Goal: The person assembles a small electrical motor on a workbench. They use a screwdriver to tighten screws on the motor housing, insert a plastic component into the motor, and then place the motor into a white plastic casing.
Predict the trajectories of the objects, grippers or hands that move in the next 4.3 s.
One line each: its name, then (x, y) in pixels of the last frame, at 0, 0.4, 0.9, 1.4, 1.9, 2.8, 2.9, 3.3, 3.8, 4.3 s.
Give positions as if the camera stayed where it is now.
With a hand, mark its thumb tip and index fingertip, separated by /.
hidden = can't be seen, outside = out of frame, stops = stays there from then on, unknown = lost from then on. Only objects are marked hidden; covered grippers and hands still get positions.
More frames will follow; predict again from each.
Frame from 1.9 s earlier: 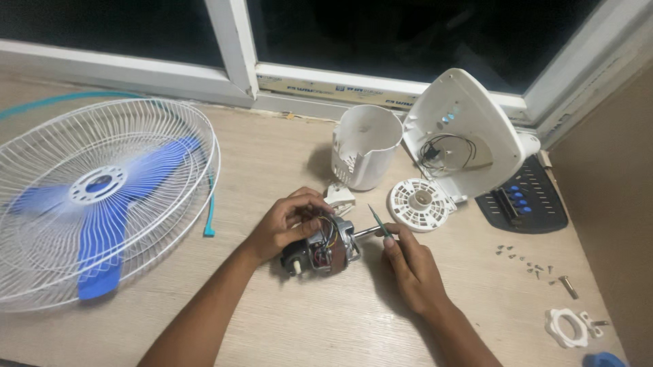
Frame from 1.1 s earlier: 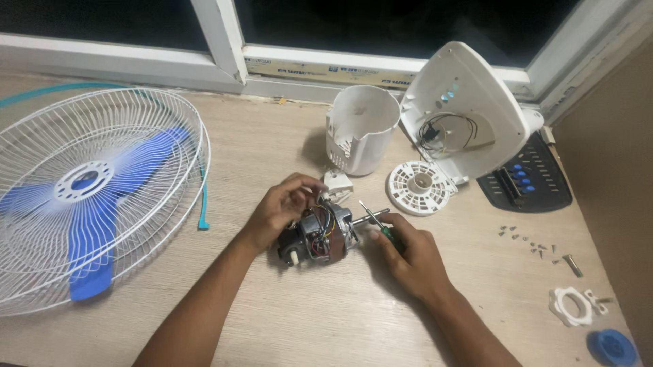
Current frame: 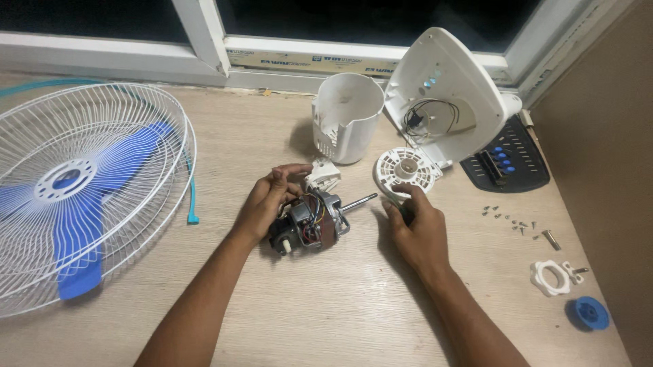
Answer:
electric fan motor with white bracket: (311, 222) (310, 222) (313, 227) (315, 226) (315, 226) (319, 237) (317, 241) (319, 236) (331, 212) (328, 135)
green-handled screwdriver: (405, 209) (391, 207) (384, 215) (379, 210) (389, 213) (406, 224) stops
white cylindrical motor casing: (347, 118) (347, 118) (347, 118) (347, 118) (347, 118) (347, 118) (347, 118) (347, 118) (347, 118) (340, 106)
left hand: (278, 167)/(308, 171) (284, 169)/(306, 177) (255, 160)/(274, 179) (254, 158)/(265, 183) (256, 157)/(266, 189) (213, 152)/(263, 164) (216, 153)/(264, 166) (228, 148)/(270, 168) (340, 170)/(311, 120) (353, 152)/(310, 105)
right hand: (386, 204)/(395, 189) (379, 209)/(387, 201) (379, 220)/(392, 215) (372, 219)/(387, 218) (370, 209)/(372, 209) (344, 168)/(331, 184) (337, 167)/(328, 186) (317, 184)/(313, 205) (341, 164)/(336, 189) (387, 24)/(372, 76)

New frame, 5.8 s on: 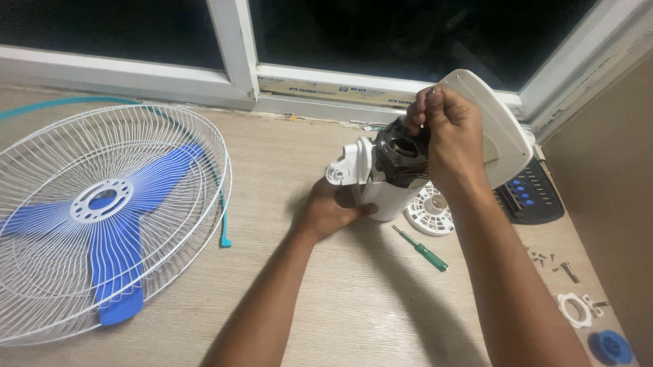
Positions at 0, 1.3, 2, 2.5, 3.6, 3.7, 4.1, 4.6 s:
electric fan motor with white bracket: (400, 155) (388, 164) (390, 168) (391, 166) (381, 167) (383, 169) (377, 163) (386, 164)
left hand: (380, 211)/(362, 164) (354, 174)/(348, 155) (351, 181)/(351, 176) (333, 186)/(348, 157) (347, 177)/(341, 158) (348, 176)/(343, 165) (344, 172)/(340, 156) (347, 175)/(346, 163)
right hand: (433, 86)/(418, 112) (411, 113)/(401, 134) (404, 123)/(392, 140) (405, 120)/(394, 140) (391, 152)/(389, 143) (397, 150)/(391, 141) (392, 143)/(391, 135) (438, 152)/(444, 138)

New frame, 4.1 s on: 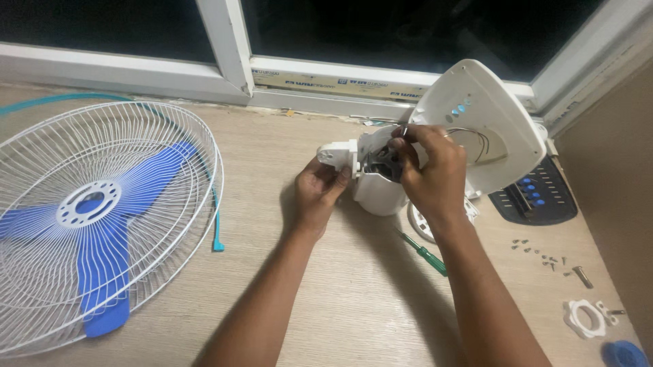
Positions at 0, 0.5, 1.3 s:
left hand: (347, 171)/(344, 154) (350, 174)/(350, 161) (336, 170)/(331, 171)
right hand: (398, 141)/(397, 133) (448, 151)/(455, 136) (404, 205)/(437, 164)

